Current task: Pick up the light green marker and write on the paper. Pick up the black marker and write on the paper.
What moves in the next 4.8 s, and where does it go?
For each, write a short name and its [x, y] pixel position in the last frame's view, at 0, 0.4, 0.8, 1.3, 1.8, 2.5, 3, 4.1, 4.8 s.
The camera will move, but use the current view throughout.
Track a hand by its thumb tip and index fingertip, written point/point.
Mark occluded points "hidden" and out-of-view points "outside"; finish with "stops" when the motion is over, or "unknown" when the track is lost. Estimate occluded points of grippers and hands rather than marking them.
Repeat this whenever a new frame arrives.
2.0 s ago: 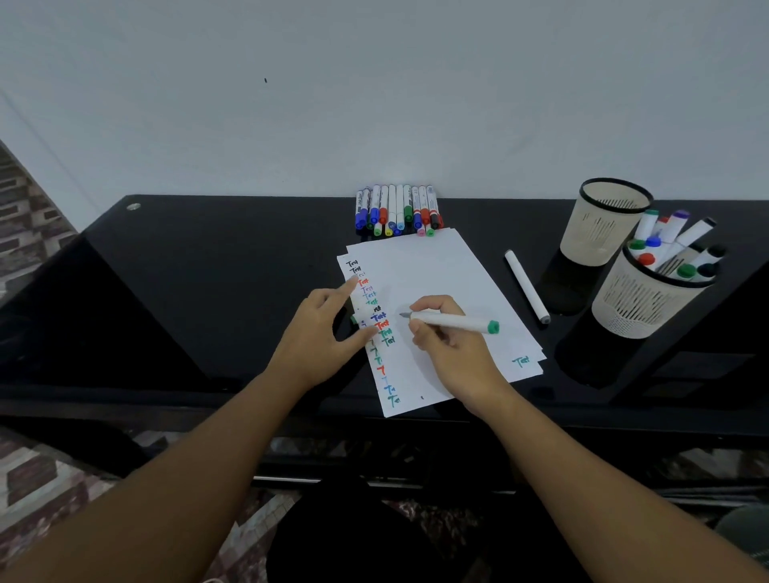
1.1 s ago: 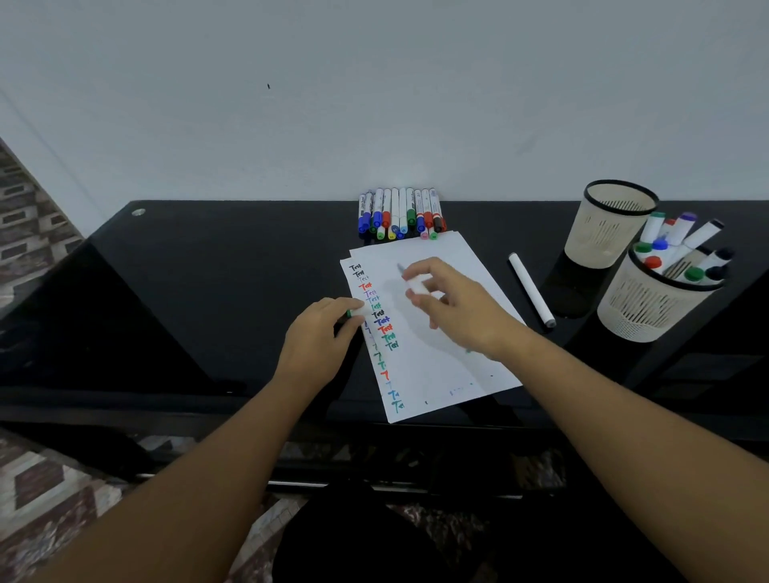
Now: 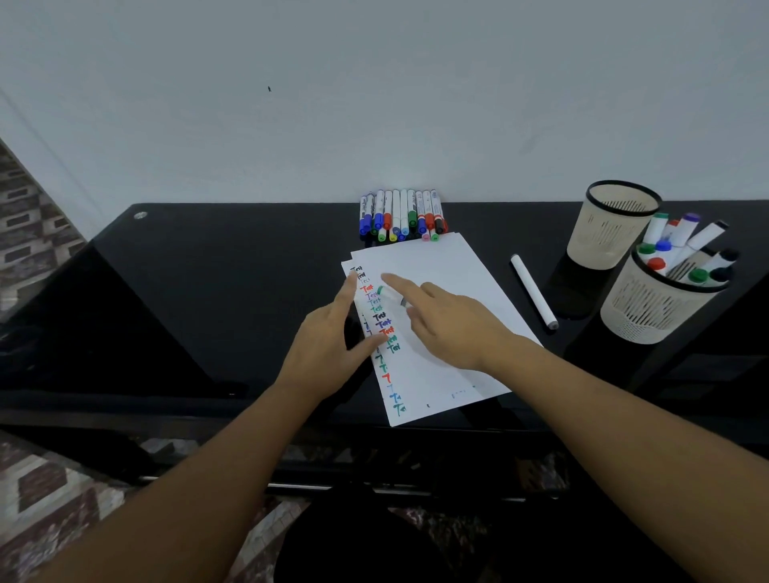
white marker with light green ends: [399, 299] [421, 288] [427, 282] [433, 294] [460, 290] [530, 281] [711, 184] [666, 243] [674, 264]
white and green marker cap: [387, 293] [410, 280] [419, 272] [425, 286] [453, 279] [539, 222] hidden hidden hidden
left hand: [384, 333]/[352, 270] [387, 338]/[370, 299] [390, 341]/[372, 308] [395, 346]/[373, 312] [395, 348]/[371, 310] [409, 347]/[385, 300] [407, 344]/[386, 307] [409, 343]/[388, 306] [402, 324]/[379, 285]
right hand: [407, 304]/[384, 268] [417, 291]/[407, 265] [422, 290]/[418, 257] [422, 303]/[411, 274] [458, 301]/[440, 267] [515, 263]/[486, 242] [703, 184]/[677, 210] [668, 241]/[678, 238] [556, 231]/[553, 232]

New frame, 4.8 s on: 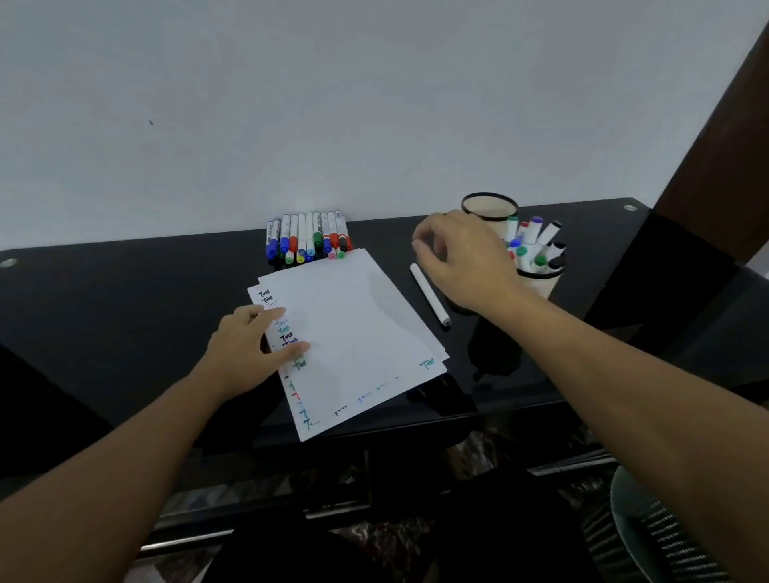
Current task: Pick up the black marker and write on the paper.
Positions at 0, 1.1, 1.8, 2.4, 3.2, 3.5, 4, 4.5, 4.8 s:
black marker with red and white label: [341, 228] [335, 227] [329, 281] [310, 341] [320, 320] [346, 336] [353, 317] [347, 340] [341, 348]
black marker cap: [344, 243] hidden [319, 276] [299, 339] [280, 340] [276, 341] stops
left hand: [304, 343]/[282, 308] [291, 339]/[275, 309] [286, 335]/[265, 306] [286, 355]/[281, 327] [269, 349]/[271, 338] [270, 350]/[266, 333] [306, 383]/[299, 341] [309, 389]/[297, 338] [308, 392]/[296, 338]
right hand: [419, 242]/[418, 243] [339, 240]/[340, 238] [318, 283]/[310, 262] [303, 338]/[306, 335] [319, 324]/[303, 309] [343, 311]/[314, 313] [343, 316]/[334, 315] [312, 347]/[311, 356] [308, 354]/[309, 357]

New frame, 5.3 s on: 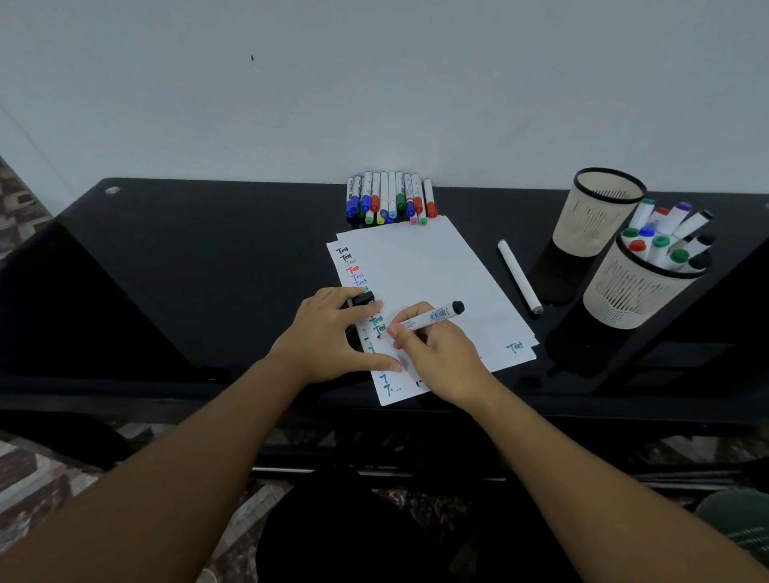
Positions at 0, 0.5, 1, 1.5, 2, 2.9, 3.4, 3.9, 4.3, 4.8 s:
black marker with red and white label: [427, 317] [427, 316] [433, 316] [435, 315] [435, 314] [446, 315] [426, 308] [436, 302] [424, 306] [416, 291]
black marker cap: [362, 298] [361, 297] [363, 298] [362, 297] [362, 297] [363, 300] [363, 295] [377, 297] [385, 306] [406, 284]
left hand: [393, 359]/[379, 301] [394, 358]/[379, 301] [395, 360]/[380, 302] [394, 359]/[379, 301] [392, 359]/[378, 301] [385, 337]/[364, 272] [360, 302]/[365, 289] [370, 304]/[377, 291] [377, 314]/[381, 298] [388, 313]/[372, 261]
right hand: [396, 321]/[394, 326] [397, 320]/[396, 326] [400, 320]/[400, 326] [405, 317]/[405, 323] [404, 317]/[404, 324] [414, 307]/[412, 295] [431, 312]/[416, 270] [439, 305]/[429, 295] [423, 304]/[411, 293] [423, 294]/[398, 258]

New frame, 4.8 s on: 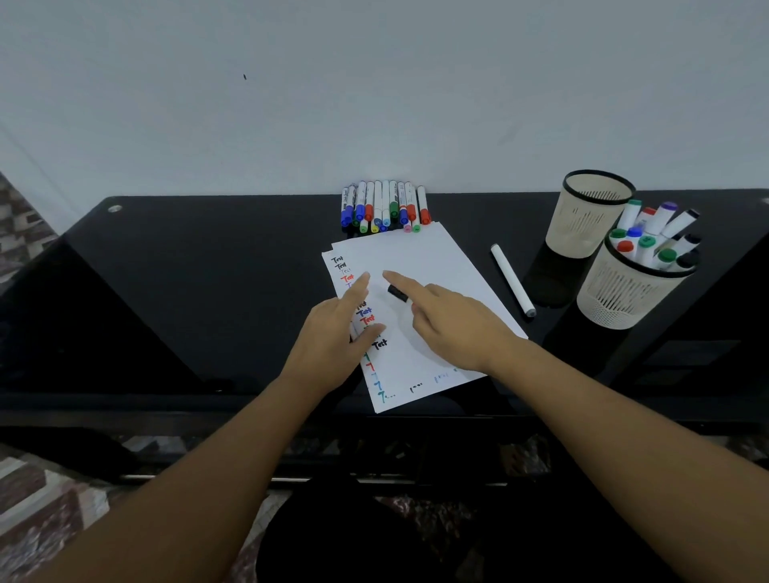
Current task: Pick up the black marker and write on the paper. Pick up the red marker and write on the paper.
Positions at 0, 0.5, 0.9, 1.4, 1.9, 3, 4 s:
black marker with red and white label: [406, 299] [439, 294] [467, 270] [694, 168] [713, 181] [683, 212] [667, 236]
black marker cap: [396, 292] [427, 278] [510, 260] [650, 228] [676, 235] hidden hidden
left hand: [381, 321]/[364, 271] [393, 335]/[374, 299] [394, 341]/[375, 305] [400, 345]/[379, 305] [402, 346]/[380, 304] [401, 343]/[381, 302] [382, 313]/[365, 275]
right hand: [414, 302]/[388, 267] [435, 299]/[413, 265] [468, 297]/[469, 270] [678, 174]/[671, 207] [702, 184]/[711, 192] [682, 221]/[721, 185] [551, 189]/[543, 196]

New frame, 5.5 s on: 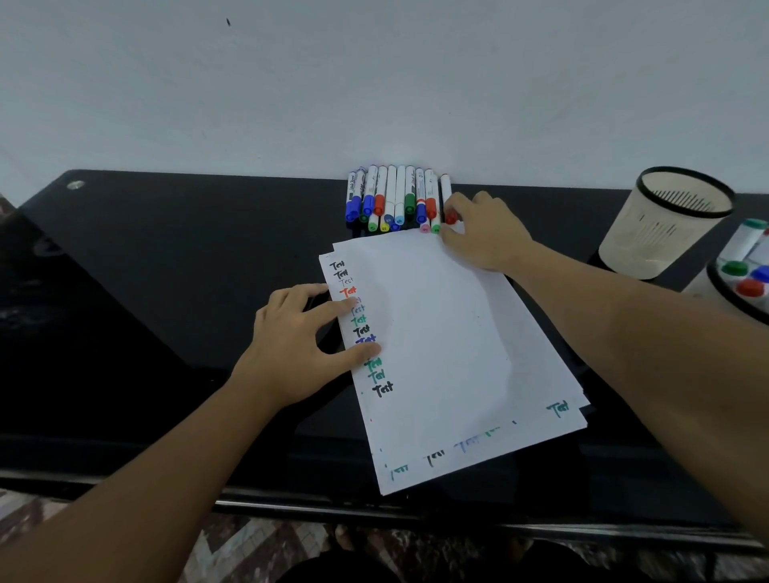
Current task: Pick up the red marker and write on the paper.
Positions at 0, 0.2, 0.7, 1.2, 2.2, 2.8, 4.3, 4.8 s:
white marker with red ends: [447, 197] [447, 198] [477, 193] [423, 284] [412, 313] [455, 359] [457, 390] [464, 392]
red marker cap: [451, 215] [451, 218] [476, 194] [419, 281] [364, 336] stops
left hand: [371, 343]/[354, 297] [372, 344]/[353, 297] [369, 344]/[353, 296] [367, 342]/[348, 290] [356, 349]/[352, 332] [397, 427]/[392, 338] stops
right hand: [443, 226]/[449, 215] [450, 227]/[449, 214] [473, 196]/[475, 185] [419, 289]/[413, 266] [418, 324]/[397, 297] [459, 342]/[449, 330] [419, 389]/[417, 391] [423, 389]/[425, 404]

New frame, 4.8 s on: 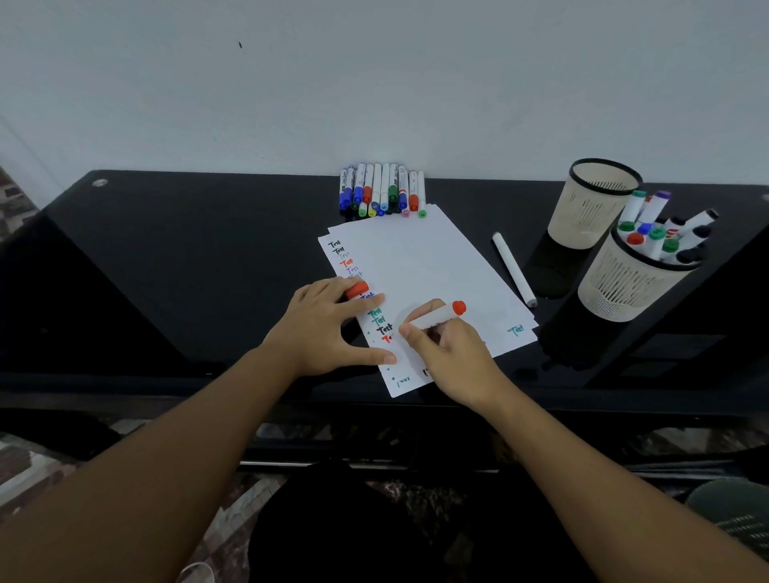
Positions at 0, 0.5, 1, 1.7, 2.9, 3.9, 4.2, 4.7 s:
white marker with red ends: [433, 317] [435, 316] [436, 315] [438, 316] [442, 292] [442, 284] [443, 281] [449, 264]
red marker cap: [357, 288] [357, 289] [356, 289] [355, 291] [389, 283] [419, 273] [429, 270] [473, 232]
left hand: [386, 351]/[380, 293] [386, 351]/[380, 294] [386, 352]/[380, 293] [386, 354]/[382, 293] [382, 288]/[386, 269] [403, 302]/[384, 263] [409, 306]/[388, 272] [408, 307]/[388, 273]
right hand: [404, 323]/[406, 336] [407, 322]/[409, 335] [407, 321]/[409, 336] [411, 318]/[414, 331] [449, 295]/[438, 281] [435, 279]/[404, 250] [435, 284]/[417, 254] [453, 274]/[431, 247]

